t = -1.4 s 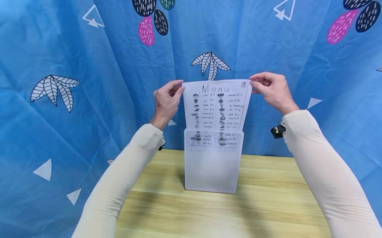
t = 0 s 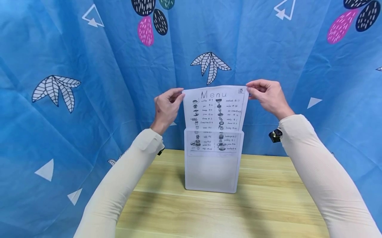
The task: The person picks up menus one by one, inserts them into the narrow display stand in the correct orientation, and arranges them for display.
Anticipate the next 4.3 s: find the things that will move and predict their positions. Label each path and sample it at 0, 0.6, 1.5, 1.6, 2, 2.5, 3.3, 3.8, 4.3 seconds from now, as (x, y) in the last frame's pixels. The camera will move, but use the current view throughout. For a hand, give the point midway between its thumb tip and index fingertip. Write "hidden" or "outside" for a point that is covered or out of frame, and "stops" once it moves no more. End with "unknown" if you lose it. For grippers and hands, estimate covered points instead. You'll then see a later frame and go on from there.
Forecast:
white paper menu sheet: (215, 123) (215, 124) (214, 127) (214, 127) (214, 128) (213, 130) (213, 132) (213, 134) (212, 135)
left hand: (181, 92) (181, 94) (181, 96) (180, 96) (181, 98) (182, 100) (183, 103) stops
right hand: (245, 87) (244, 89) (244, 92) (243, 92) (243, 94) (242, 96) (242, 99) (241, 101) (241, 102)

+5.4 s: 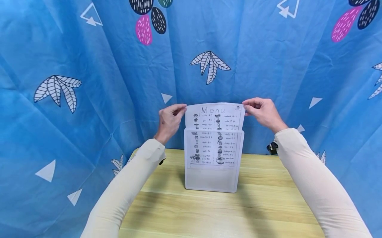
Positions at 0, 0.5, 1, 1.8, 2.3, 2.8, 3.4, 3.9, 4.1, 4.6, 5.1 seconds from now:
white paper menu sheet: (213, 138) (213, 140) (212, 142) (213, 145) (213, 148) (212, 150) (212, 152) (212, 154) (212, 154) stops
left hand: (184, 107) (184, 109) (183, 111) (184, 115) (183, 117) (184, 120) (184, 122) (184, 123) (184, 124) stops
right hand: (242, 106) (241, 108) (241, 111) (239, 115) (239, 117) (239, 119) (239, 121) (239, 123) (238, 124) (238, 126) (237, 128)

